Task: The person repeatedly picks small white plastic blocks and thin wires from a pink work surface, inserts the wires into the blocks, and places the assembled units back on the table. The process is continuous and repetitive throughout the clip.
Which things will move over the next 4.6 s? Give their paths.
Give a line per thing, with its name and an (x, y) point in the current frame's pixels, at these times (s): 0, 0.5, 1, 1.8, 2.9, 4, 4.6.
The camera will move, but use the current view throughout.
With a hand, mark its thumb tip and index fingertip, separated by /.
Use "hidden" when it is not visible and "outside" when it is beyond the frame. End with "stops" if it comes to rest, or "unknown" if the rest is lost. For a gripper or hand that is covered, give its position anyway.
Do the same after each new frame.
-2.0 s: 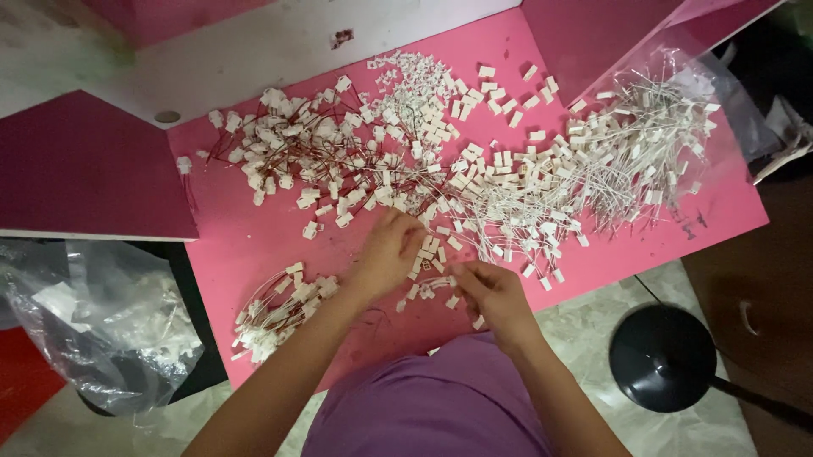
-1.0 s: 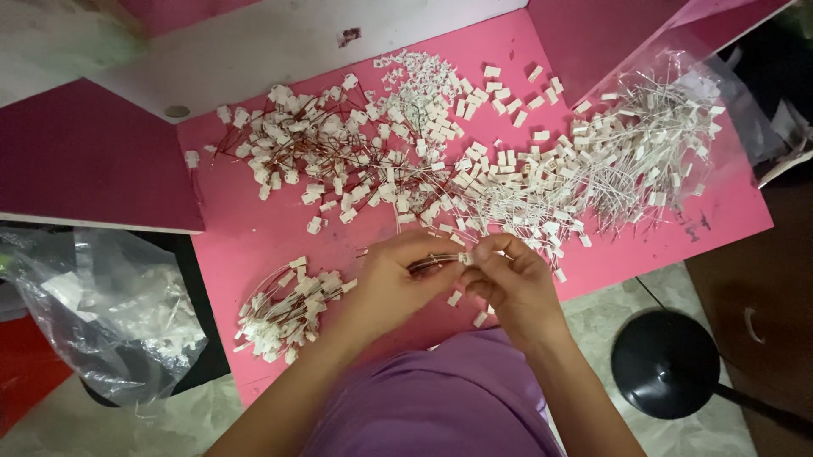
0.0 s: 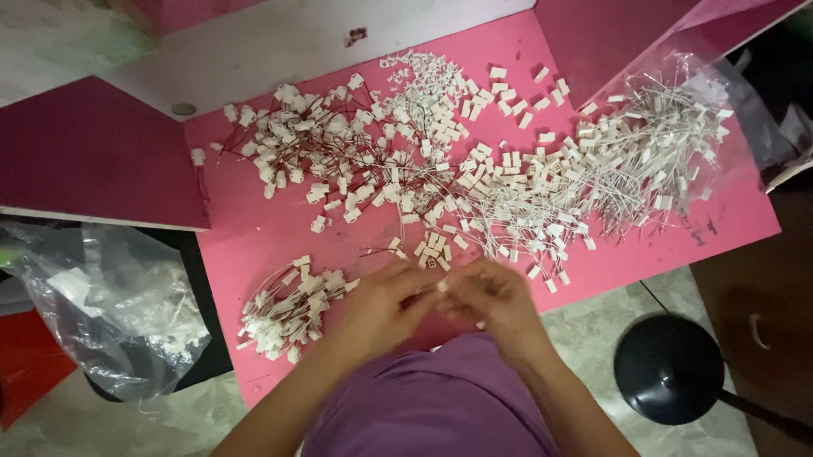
white block with wires attached: (429, 289) (309, 277) hidden hidden hidden hidden hidden
white connector with red wires: hidden hidden (383, 212) (377, 257) (419, 272) (428, 289) (430, 294)
small white plastic block: hidden hidden hidden (419, 250) (434, 272) (445, 282) (446, 286)
left hand: (433, 298)/(442, 273) (338, 260)/(338, 249) (385, 224)/(377, 206) (406, 249)/(398, 246) (418, 266)/(429, 271) (427, 295)/(426, 297) (426, 298)/(430, 300)
right hand: (457, 279)/(450, 281) (481, 270)/(477, 268) (451, 264)/(446, 250) (429, 255)/(420, 241) (434, 285)/(432, 279) (459, 272)/(443, 287) (458, 278)/(441, 281)

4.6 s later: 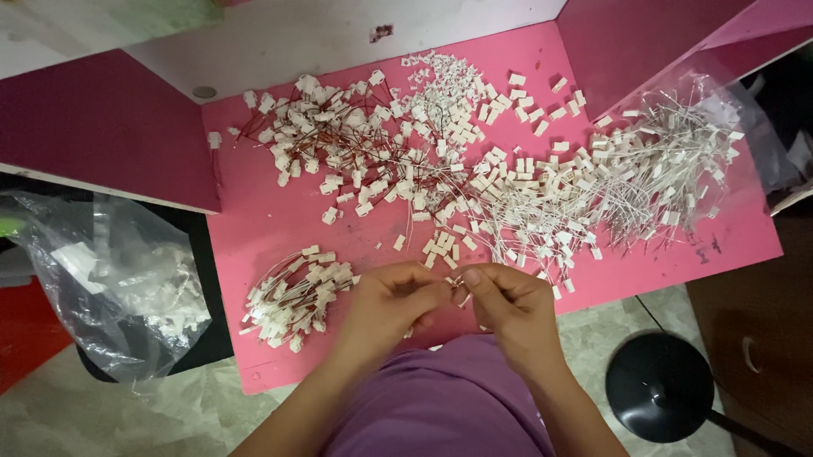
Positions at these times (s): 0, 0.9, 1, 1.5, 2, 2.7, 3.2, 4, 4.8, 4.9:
white connector with red wires: (445, 288) (448, 292) (448, 292) (451, 298) (449, 297) (446, 292) (445, 289) (465, 289) (473, 266) (473, 267)
small white plastic block: (461, 282) (477, 289) (476, 289) (473, 295) (468, 292) (455, 289) (455, 286) (499, 297) (517, 273) (517, 274)
left hand: (441, 292)/(445, 294) (433, 297)/(433, 302) (435, 301)/(434, 304) (435, 307)/(431, 308) (432, 307)/(430, 309) (443, 295)/(434, 299) (445, 290)/(447, 293) (435, 106)/(440, 80) (422, 66)/(422, 77) (405, 86)/(407, 94)
right hand: (474, 275)/(456, 277) (478, 300)/(466, 277) (479, 295)/(467, 274) (491, 283)/(475, 284) (486, 283)/(468, 279) (469, 284)/(454, 279) (469, 280)/(456, 277) (511, 298)/(498, 299) (531, 268)/(517, 268) (533, 269)/(519, 268)

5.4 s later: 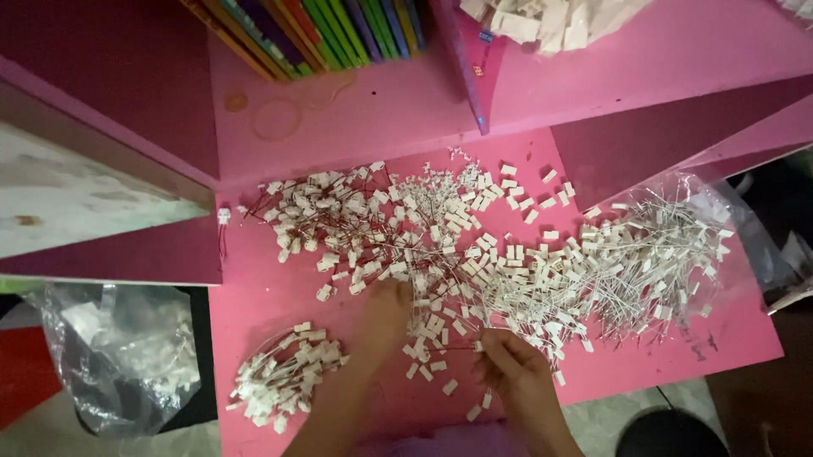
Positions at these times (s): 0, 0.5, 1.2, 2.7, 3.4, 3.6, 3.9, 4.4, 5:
white connector with red wires: (440, 349) (447, 360) (437, 375) (456, 371) (443, 380) (455, 391) (468, 401) (477, 403) (491, 405)
small white plastic block: (479, 345) (481, 346) (458, 359) (472, 363) (472, 370) (485, 363) (482, 367) (494, 364) (514, 358)
white connector with white wires: hidden hidden hidden hidden hidden hidden (419, 284) (442, 312) (468, 326)
left hand: (406, 289)/(401, 297) (382, 303)/(380, 301) (379, 310)/(377, 308) (463, 381)/(463, 359) (417, 295)/(416, 294) (416, 275)/(400, 290) (414, 273)/(415, 276) (442, 319)/(447, 329) (476, 344)/(477, 332)
right hand: (490, 338)/(477, 339) (490, 334)/(477, 336) (462, 347)/(458, 360) (487, 353)/(488, 361) (477, 362)/(473, 365) (487, 349)/(476, 352) (476, 347)/(465, 357) (478, 319)/(463, 309) (510, 330)/(498, 319)

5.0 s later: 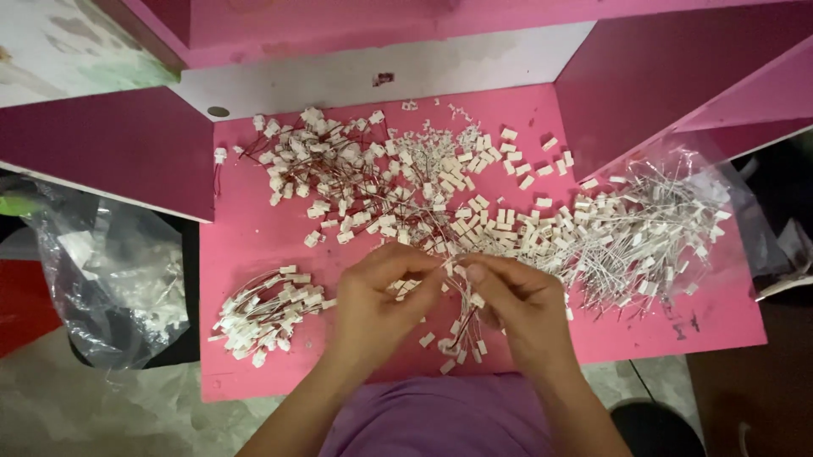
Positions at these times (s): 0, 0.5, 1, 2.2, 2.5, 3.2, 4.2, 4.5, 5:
white connector with red wires: (450, 343) (436, 332) (433, 334) hidden hidden hidden (412, 318) (422, 304) (423, 292)
small white plastic block: (478, 301) (473, 295) (463, 296) (446, 286) (451, 284) hidden (447, 298) (447, 292) (445, 282)
white connector with white wires: (434, 263) (409, 371) (391, 361) hidden hidden hidden (396, 339) (406, 321) (426, 288)
left hand: (438, 277)/(441, 266) (441, 296)/(445, 292) (439, 302)/(443, 303) (432, 300)/(433, 303) (435, 295)/(442, 295) (432, 294)/(433, 292) (381, 258)/(381, 260) (422, 279)/(426, 273) (436, 297)/(435, 275)
right hand: (477, 273)/(467, 263) (479, 269)/(471, 273) (465, 273)/(458, 278) (447, 273)/(443, 269) (454, 266)/(446, 267) (442, 276)/(439, 271) (450, 281)/(444, 290) (436, 283)/(428, 290) (454, 269)/(451, 276)

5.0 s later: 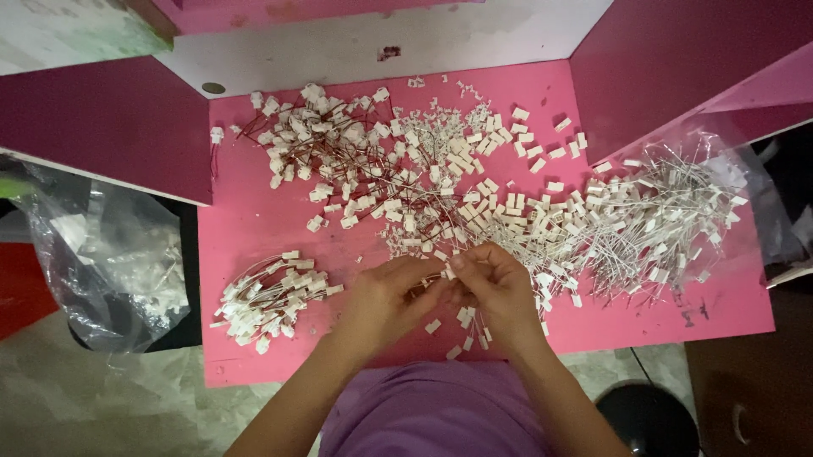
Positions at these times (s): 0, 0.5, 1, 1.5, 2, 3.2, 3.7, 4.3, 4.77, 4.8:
small white plastic block: (450, 272) (439, 285) hidden hidden hidden hidden hidden hidden hidden hidden
white connector with red wires: hidden hidden hidden (410, 222) (419, 248) (412, 304) (405, 311) (395, 323) (392, 337) (392, 337)
small white plastic block: hidden hidden hidden hidden (421, 266) (454, 258) (453, 260) (458, 254) (467, 253) (468, 254)
left hand: (440, 288)/(439, 265) (432, 293)/(433, 279) (323, 261)/(319, 254) (410, 211)/(403, 219) (418, 222)/(426, 225) (438, 254)/(439, 255) (437, 254)/(438, 261) (428, 271)/(423, 275) (430, 287)/(425, 290) (429, 288)/(424, 290)
right hand: (459, 258)/(456, 265) (446, 270)/(447, 282) (424, 292)/(431, 285) (440, 268)/(442, 266) (422, 267)/(419, 276) (455, 234)/(448, 231) (459, 240)/(445, 239) (471, 253)/(453, 235) (477, 257)/(459, 236) (479, 256)/(461, 237)

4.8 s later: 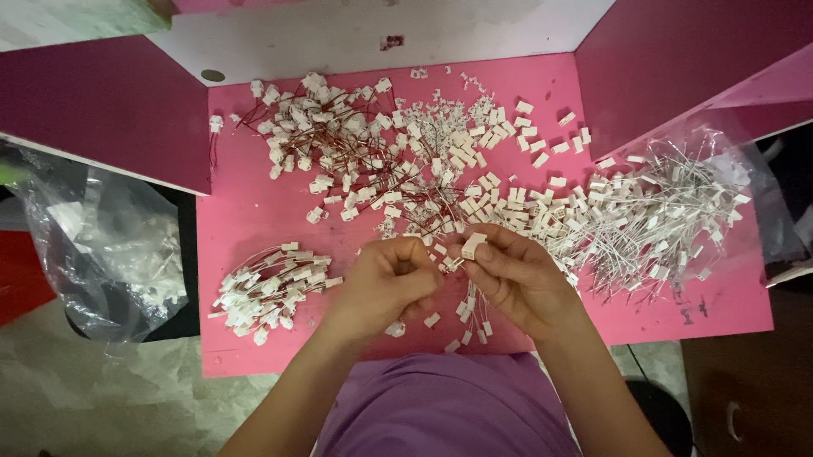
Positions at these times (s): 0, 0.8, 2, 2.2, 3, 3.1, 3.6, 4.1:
white connector with red wires: (396, 328) (391, 321) (393, 319) (401, 313) (424, 297) (416, 300) (423, 300) (414, 308)
small white plastic block: (474, 245) (469, 252) (447, 260) (452, 258) (471, 257) (465, 261) (471, 262) (452, 269)
left hand: (435, 278)/(430, 281) (435, 278)/(425, 280) (437, 272)/(433, 275) (435, 269)/(438, 271) (363, 248)/(353, 248) (366, 244)/(356, 251) (376, 242)/(376, 245) (383, 250)/(379, 249)
right hand: (485, 248)/(467, 228) (487, 235)/(469, 230) (456, 251)/(447, 240) (463, 249)/(455, 240) (479, 242)/(473, 254) (469, 249)/(466, 260) (470, 248)/(468, 264) (453, 258)/(447, 264)

